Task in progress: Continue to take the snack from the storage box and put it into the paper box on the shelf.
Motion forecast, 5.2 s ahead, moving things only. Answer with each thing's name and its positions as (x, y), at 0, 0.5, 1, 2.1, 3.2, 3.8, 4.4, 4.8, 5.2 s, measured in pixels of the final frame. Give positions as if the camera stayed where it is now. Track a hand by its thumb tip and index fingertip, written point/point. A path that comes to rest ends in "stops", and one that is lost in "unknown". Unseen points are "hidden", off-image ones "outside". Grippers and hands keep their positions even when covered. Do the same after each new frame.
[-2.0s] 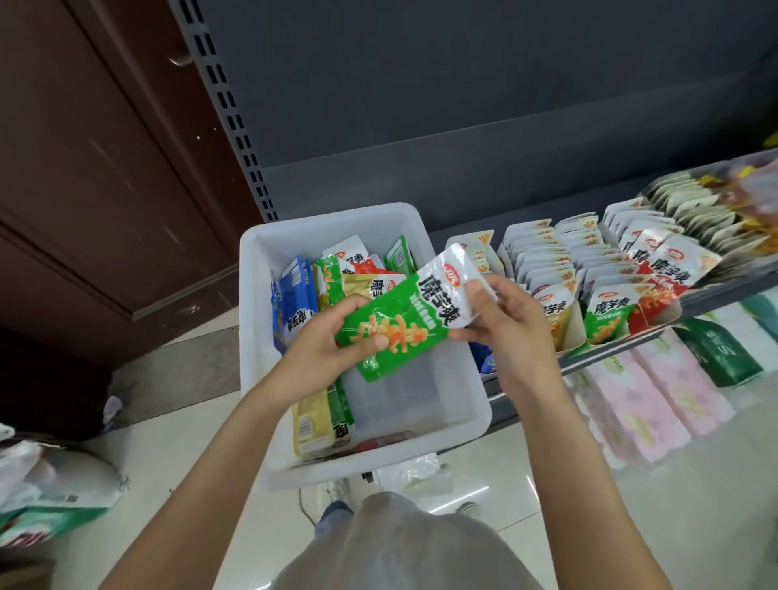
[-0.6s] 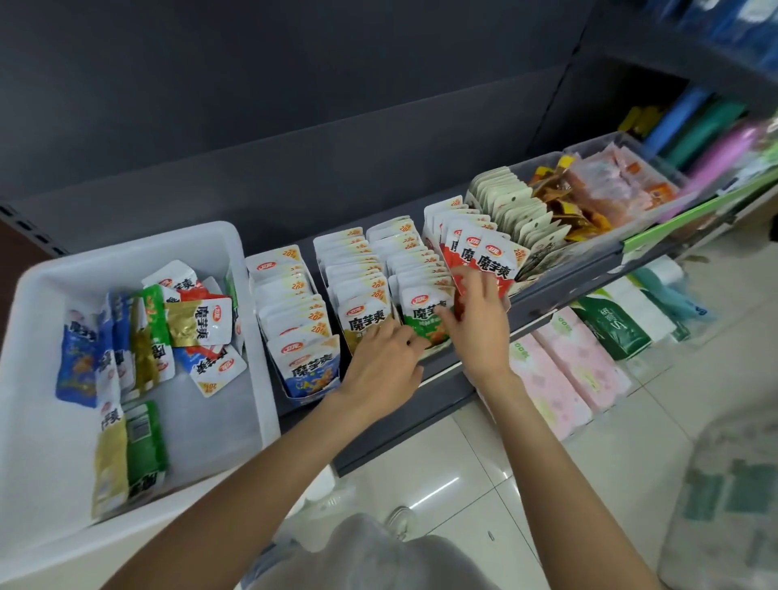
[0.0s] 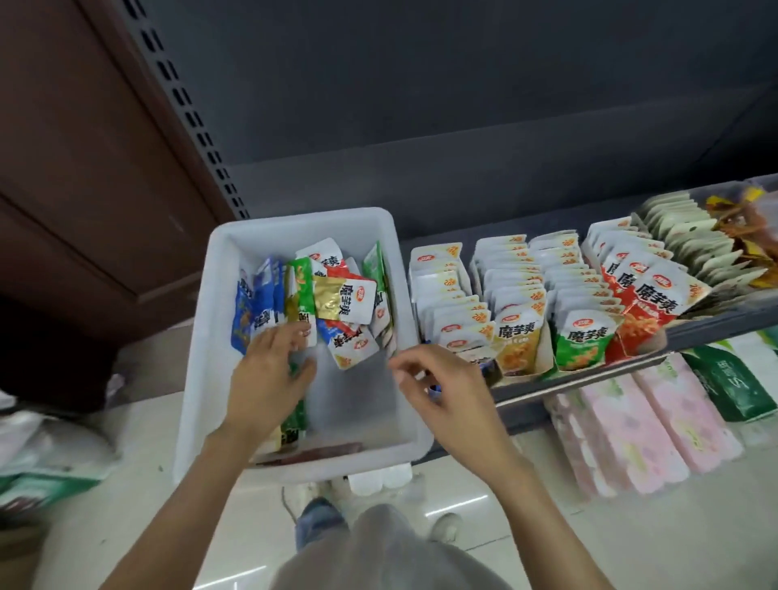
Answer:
gold snack packet: (344, 299) (330, 297) (336, 330) (521, 346) stops
red snack packet: hidden hidden (336, 376) hidden (347, 394) (380, 346) outside (649, 315) (654, 307)
left hand: (311, 357)/(307, 330) (321, 329)/(314, 286) (338, 343)/(340, 336) (513, 326)/(519, 306) (337, 353)/(334, 348) (379, 321)/(383, 299) (609, 349)/(625, 313) (593, 331)/(606, 292) (545, 322)/(556, 306)
right hand: (397, 371)/(390, 364) (346, 305)/(346, 274) (343, 356)/(351, 346) (531, 324)/(536, 313) (356, 363)/(360, 335) (418, 329)/(427, 308) outside (685, 304)/(692, 287) (600, 347)/(584, 331)

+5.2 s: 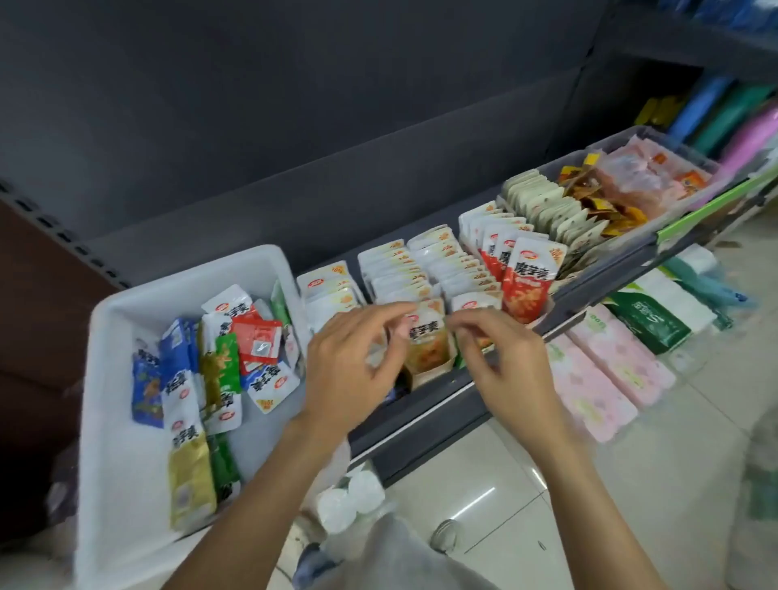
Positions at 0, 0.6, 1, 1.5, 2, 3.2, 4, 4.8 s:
gold snack packet: (190, 468) (196, 490) (188, 410) (299, 365) (434, 315) (428, 343) stops
green snack packet: (224, 467) (224, 467) (224, 467) (224, 467) (224, 467) (205, 483) (196, 486) (243, 334)
left hand: (400, 320)/(410, 303) (235, 444)/(191, 399) (169, 412)/(170, 379) (277, 381)/(275, 345) (421, 309)/(418, 300) (219, 479)/(246, 450) (221, 469)/(221, 462) (248, 363)/(243, 359)
right hand: (463, 328)/(447, 318) (241, 410)/(224, 380) (221, 388)/(219, 371) (319, 353)/(325, 336) (468, 304)/(463, 297) (274, 401)/(261, 388) (273, 431)/(255, 410) (269, 327)/(256, 324)

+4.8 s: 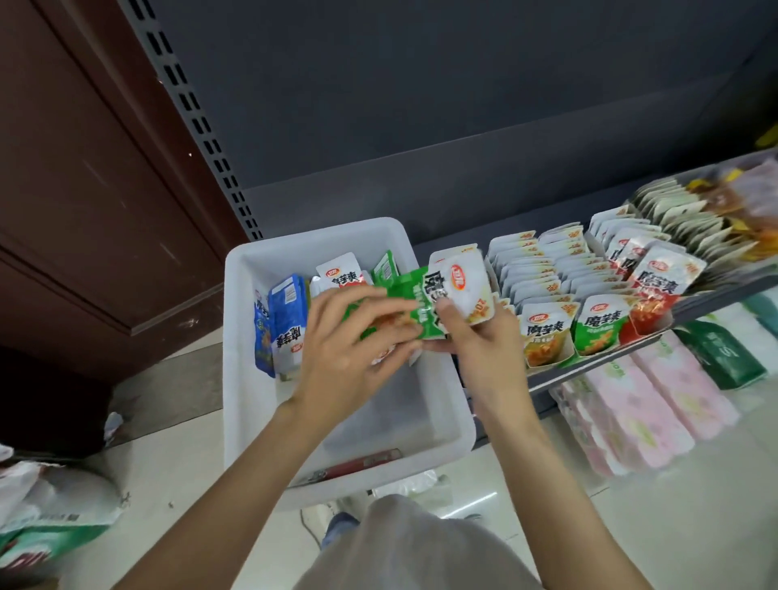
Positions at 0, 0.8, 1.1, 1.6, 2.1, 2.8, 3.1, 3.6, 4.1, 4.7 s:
green snack packet: (425, 299) (637, 322) (620, 330) (608, 328) stops
blue snack packet: (369, 352) (369, 352) (369, 352) (369, 352) (369, 352) (366, 372) (401, 356) (517, 352) (500, 355) (486, 359)
left hand: (419, 328)/(415, 323) (639, 293)/(642, 275) (623, 291)/(631, 276) (638, 282)/(633, 276) (346, 351)/(350, 329) (349, 370)/(344, 324) (392, 353)/(394, 317) (502, 369)/(499, 344) (467, 348)/(468, 337) (466, 350)/(469, 334)
right hand: (441, 297)/(429, 292) (655, 295)/(650, 291) (623, 310)/(615, 298) (654, 303)/(660, 283) (394, 352)/(381, 339) (372, 377)/(375, 338) (408, 344)/(406, 329) (550, 355)/(547, 339) (518, 346)/(514, 343) (506, 349)/(502, 334)

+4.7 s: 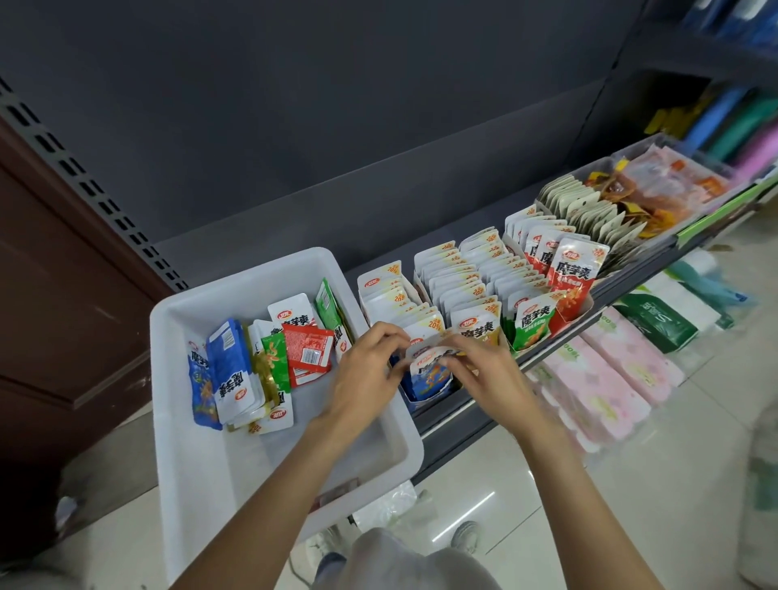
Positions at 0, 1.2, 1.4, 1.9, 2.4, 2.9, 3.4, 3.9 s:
red snack packet: (308, 348) (296, 339) (311, 337) (327, 336) (510, 332) (593, 267) (579, 276) (573, 274)
left hand: (406, 366)/(406, 350) (276, 385)/(269, 348) (281, 384)/(273, 354) (288, 348)/(288, 338) (477, 348)/(487, 313) (547, 300)/(550, 273) (551, 297)/(544, 275) (336, 465)/(321, 429)
right hand: (441, 359)/(436, 346) (302, 351)/(288, 324) (302, 364)/(301, 354) (348, 352)/(340, 351) (524, 324)/(543, 285) (626, 254)/(634, 243) (623, 266)/(629, 254) (368, 424)/(352, 408)

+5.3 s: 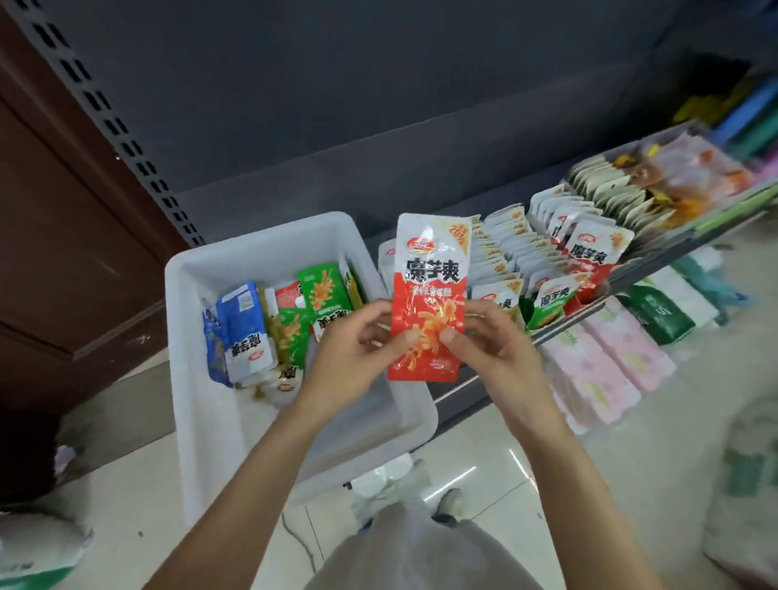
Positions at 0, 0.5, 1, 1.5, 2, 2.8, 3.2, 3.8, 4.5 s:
red snack packet: (429, 298) (746, 246) (590, 269) (592, 259) stops
green snack packet: (325, 297) (325, 297) (325, 297) (325, 297) (321, 294) (351, 301) (538, 318) (578, 297) (568, 300)
left hand: (421, 334)/(418, 314) (576, 274)/(582, 242) (556, 273)/(556, 256) (414, 274)/(412, 274) (292, 339)/(277, 309) (326, 308)/(331, 275) (500, 329)/(527, 285) (537, 304)/(550, 288) (546, 309)/(538, 293)
right hand: (442, 330)/(447, 306) (768, 246)/outside (602, 263)/(621, 237) (548, 273)/(531, 269) (309, 333)/(321, 295) (398, 287)/(381, 284) (584, 306)/(603, 265) (625, 270)/(620, 268) (584, 275)/(570, 274)

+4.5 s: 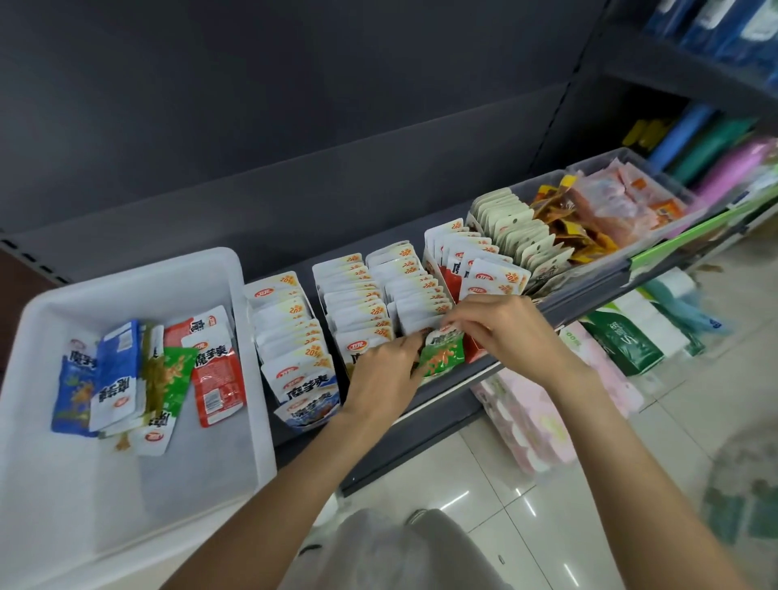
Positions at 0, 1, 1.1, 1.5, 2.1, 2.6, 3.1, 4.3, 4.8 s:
red snack packet: (216, 377) (216, 377) (216, 377) (216, 377) (216, 377) (201, 361) (186, 357) (488, 309) (485, 306)
left hand: (426, 357)/(421, 339) (419, 347)/(418, 329) (419, 345)/(418, 329) (412, 357)/(413, 340) (343, 355)/(353, 343) (162, 404)/(154, 376) (142, 348)/(151, 341) (446, 329)/(457, 302) (395, 312)/(396, 301)
right hand: (456, 323)/(439, 322) (457, 351)/(458, 351) (456, 352)/(458, 351) (457, 361)/(457, 349) (443, 333)/(463, 320) (182, 385)/(193, 360) (189, 363)/(193, 330) (496, 310)/(513, 287) (497, 287)/(492, 276)

